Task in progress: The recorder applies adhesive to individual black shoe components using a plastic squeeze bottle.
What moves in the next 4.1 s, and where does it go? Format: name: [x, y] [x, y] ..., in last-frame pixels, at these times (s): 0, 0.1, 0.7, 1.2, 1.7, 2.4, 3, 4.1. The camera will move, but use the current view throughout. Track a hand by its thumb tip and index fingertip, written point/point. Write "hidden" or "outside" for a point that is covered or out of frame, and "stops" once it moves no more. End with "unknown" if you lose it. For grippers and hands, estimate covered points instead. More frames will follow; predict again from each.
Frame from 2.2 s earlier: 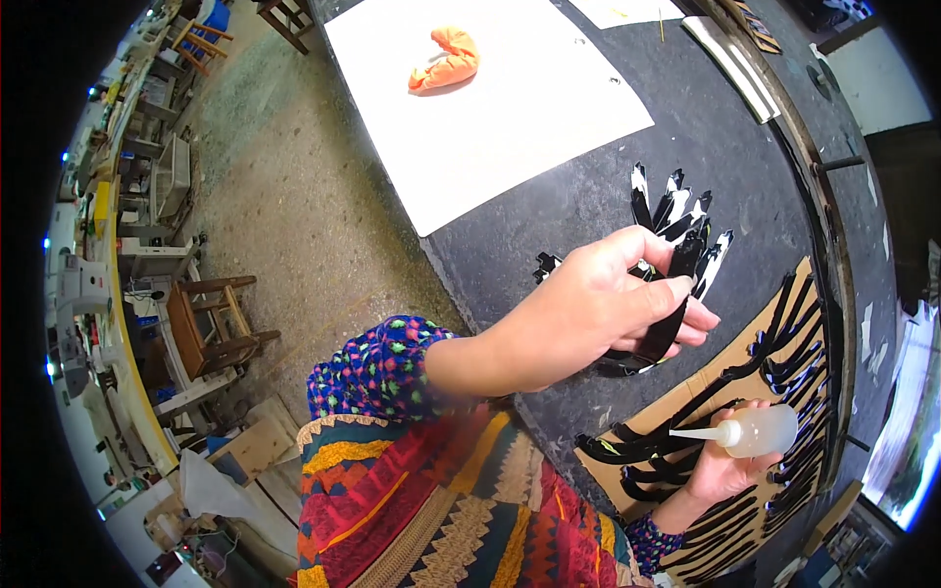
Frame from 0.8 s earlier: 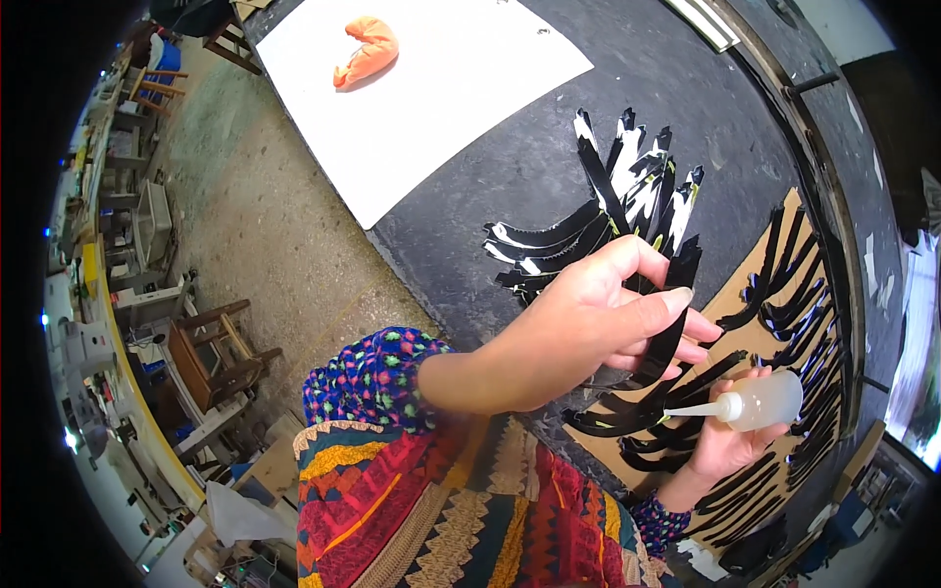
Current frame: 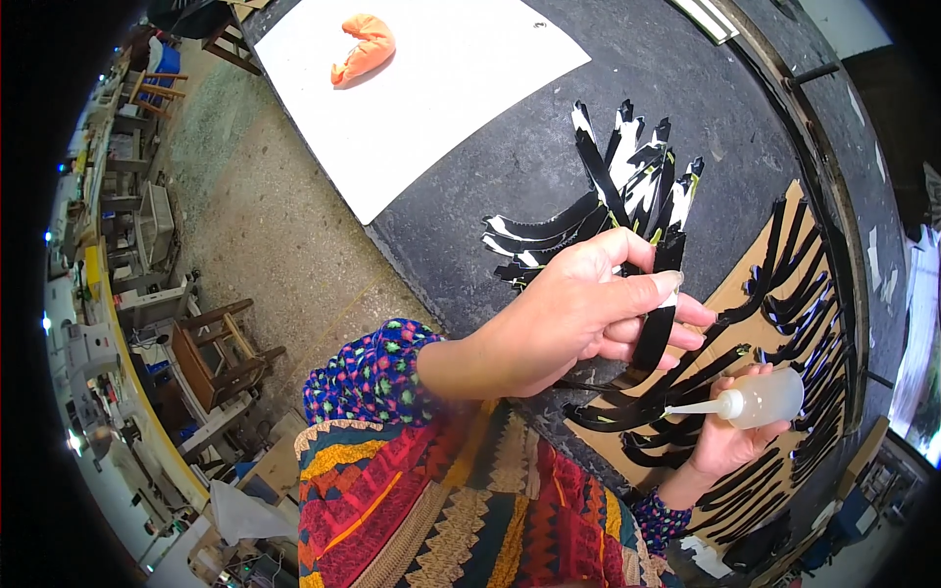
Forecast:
translucent plastic squeeze bottle: [759, 398] [759, 399] [759, 431] [725, 516] [690, 563] [698, 555] [757, 474] [856, 419]
curved black shoe strip: [654, 331] [655, 331] [651, 389] [680, 462] [706, 491] [719, 480] hidden hidden
left hand: [677, 271]/[663, 277] [676, 267]/[662, 277] [700, 347]/[686, 349] [721, 463]/[712, 462] [745, 487]/[740, 485] [758, 469]/[757, 466] [584, 152]/[536, 136] [600, 365]/[598, 346]
right hand: [784, 427]/[781, 371] [784, 428]/[779, 371] [781, 463]/[783, 404] [726, 543]/[744, 502] [682, 584]/[705, 562] [693, 575]/[715, 550] [765, 509]/[784, 453] [857, 513]/[897, 364]

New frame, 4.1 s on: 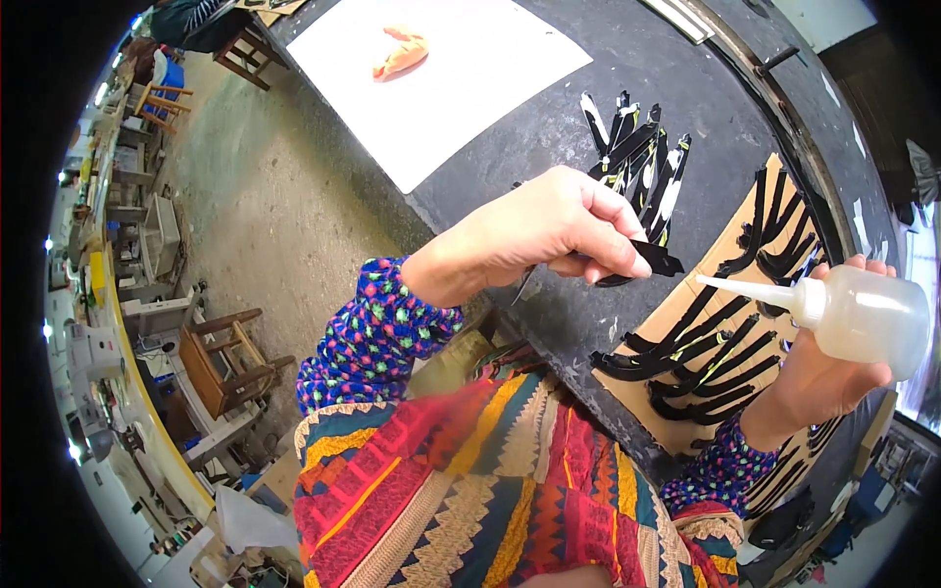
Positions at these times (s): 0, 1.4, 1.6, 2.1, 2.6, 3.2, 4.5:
translucent plastic squeeze bottle: [860, 315] [849, 314] [850, 313] [849, 314] [846, 321] [848, 307] [840, 307]
curved black shoe strip: [581, 257] [574, 266] [574, 267] [582, 272] stops
left hand: [644, 269]/[638, 262] [644, 284]/[639, 279] [645, 285]/[642, 281] [649, 291]/[647, 283] [647, 293]/[645, 285] [651, 304]/[644, 295] [646, 303]/[645, 294]
right hand: [888, 383]/[885, 271] [864, 378]/[871, 262] [864, 377]/[872, 261] [866, 379]/[872, 265] [867, 386]/[873, 267] [868, 372]/[868, 259] [863, 370]/[861, 257]

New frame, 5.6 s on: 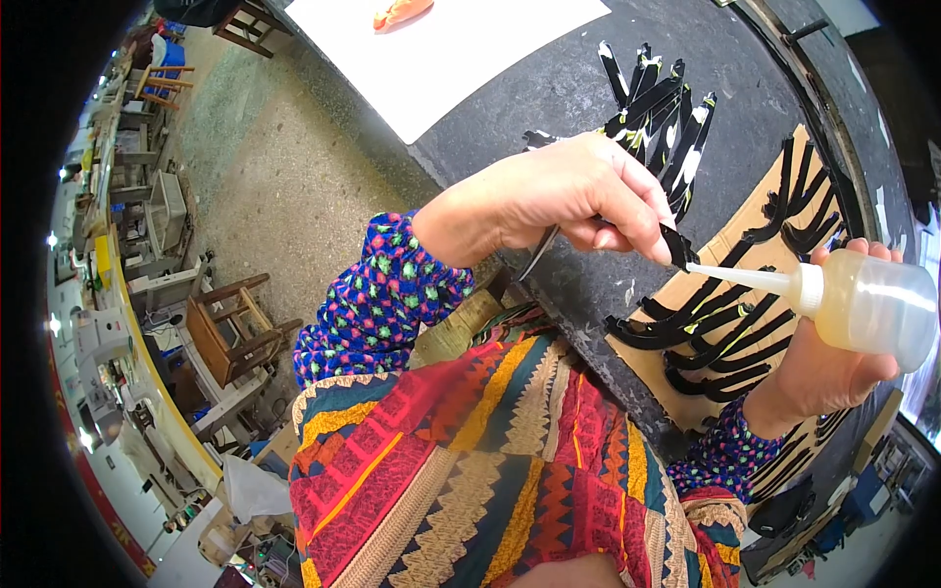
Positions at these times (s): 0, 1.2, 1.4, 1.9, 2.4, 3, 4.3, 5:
translucent plastic squeeze bottle: hidden [865, 295] [864, 297] [853, 305] [826, 319] [815, 321] [757, 515] [693, 570]
curved black shoe strip: [593, 223] [595, 235] [595, 233] [599, 220] [680, 174] [699, 163] [762, 425] [752, 455]
left hand: [662, 254]/[658, 248] [664, 270]/[665, 257] [662, 264]/[664, 251] [659, 241]/[659, 234] [719, 111]/[703, 119] [733, 108]/[713, 121] [784, 416]/[773, 419] [792, 446]/[787, 441]

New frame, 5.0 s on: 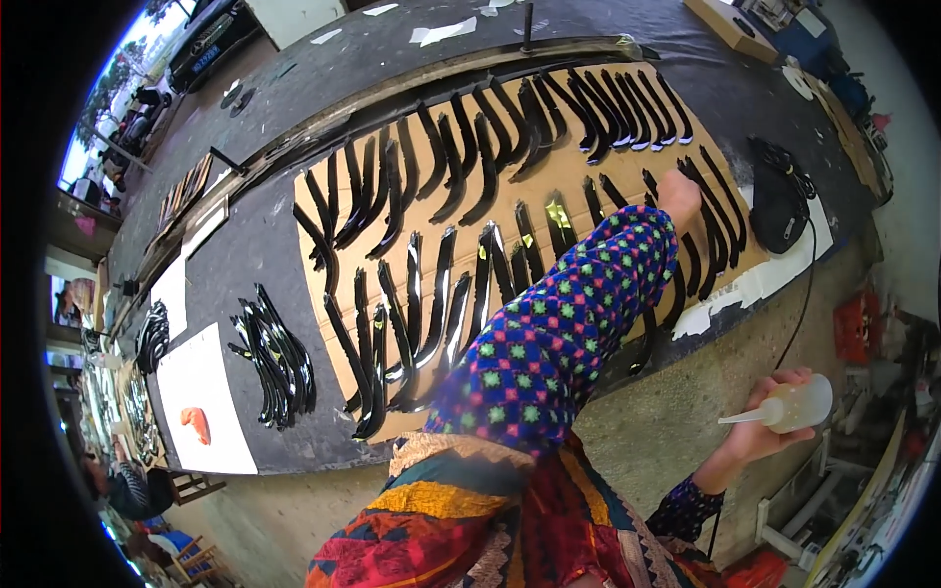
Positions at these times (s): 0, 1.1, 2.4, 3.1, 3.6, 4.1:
translucent plastic squeeze bottle: [794, 406] [379, 285] [201, 333] [209, 325] stops
curved black shoe strip: hidden [273, 354] [234, 459] stops
left hand: [694, 187]/[688, 193] [259, 330]/[251, 337] [228, 443]/[237, 432] [231, 440]/[239, 427] stops
right hand: [807, 437]/[813, 369] [388, 283]/[372, 236] [167, 386]/[195, 254] [175, 384]/[206, 244] [171, 376]/[204, 241] [174, 374]/[206, 249]

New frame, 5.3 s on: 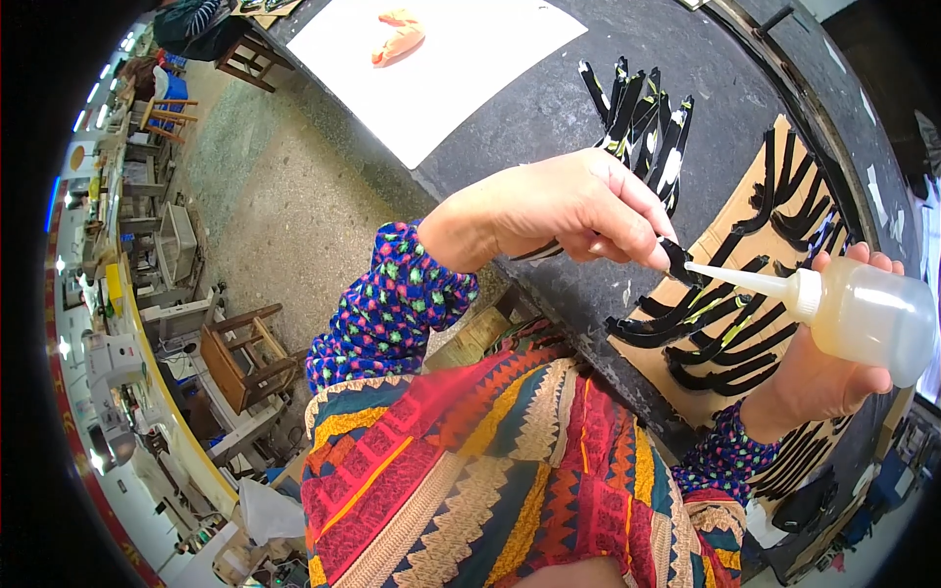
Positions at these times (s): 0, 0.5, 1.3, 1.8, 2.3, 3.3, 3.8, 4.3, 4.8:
translucent plastic squeeze bottle: hidden [859, 327] [863, 306] [856, 319] [846, 355] [819, 366] [819, 347] [816, 345] [817, 354]
curved black shoe strip: [588, 240] [590, 239] [592, 243] [592, 240] [608, 251] [654, 237] [657, 220] [658, 220] [678, 245]
left hand: [657, 261]/[665, 259] [657, 260]/[664, 256] [656, 272]/[665, 264] [659, 265]/[666, 260] [668, 272]/[677, 267] [701, 174]/[690, 187] [700, 160]/[691, 176] [701, 162]/[694, 176] [727, 187]/[716, 200]

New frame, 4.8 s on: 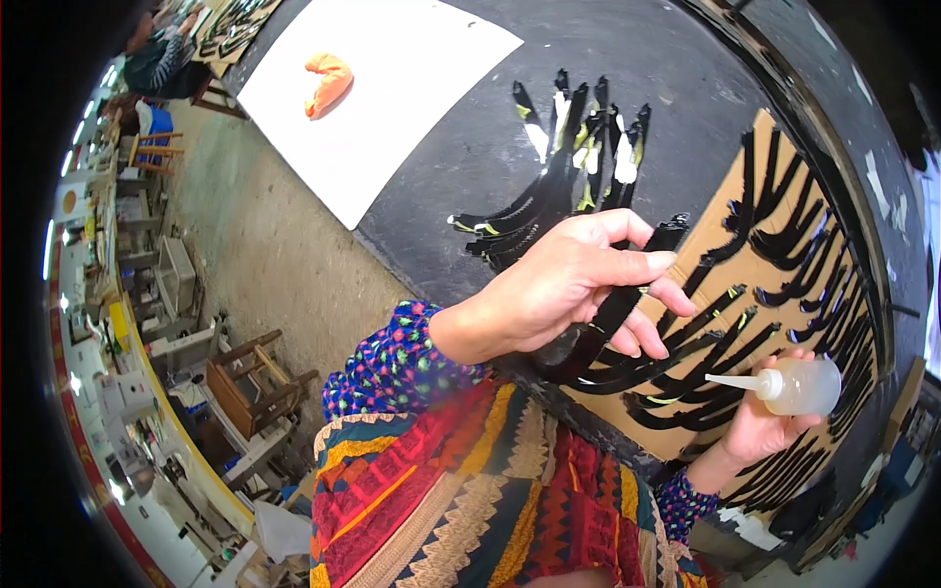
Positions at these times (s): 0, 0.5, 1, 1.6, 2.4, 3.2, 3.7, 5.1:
translucent plastic squeeze bottle: [797, 387] [787, 457] [730, 523] [716, 522] [733, 504] [776, 418] [774, 405] [808, 435]
curved black shoe strip: [609, 319] [746, 412] [761, 434] [792, 452] [812, 432] hidden hidden hidden
curved black shoe strip: hidden hidden hidden hidden hidden hidden [571, 183] [542, 369]
left hand: [665, 251]/[660, 257] [769, 387]/[762, 382] [776, 416]/[772, 411] [811, 432]/[809, 429] [820, 409]/[816, 406] [586, 173]/[563, 148] [596, 154]/[581, 135] [573, 394]/[583, 382]
right hand: [814, 425]/[817, 357] [787, 493]/[803, 439] [723, 544]/[745, 517] [709, 541]/[728, 520] [729, 525]/[747, 501] [786, 457]/[799, 392] [790, 443]/[801, 379] [809, 518]/[854, 378]

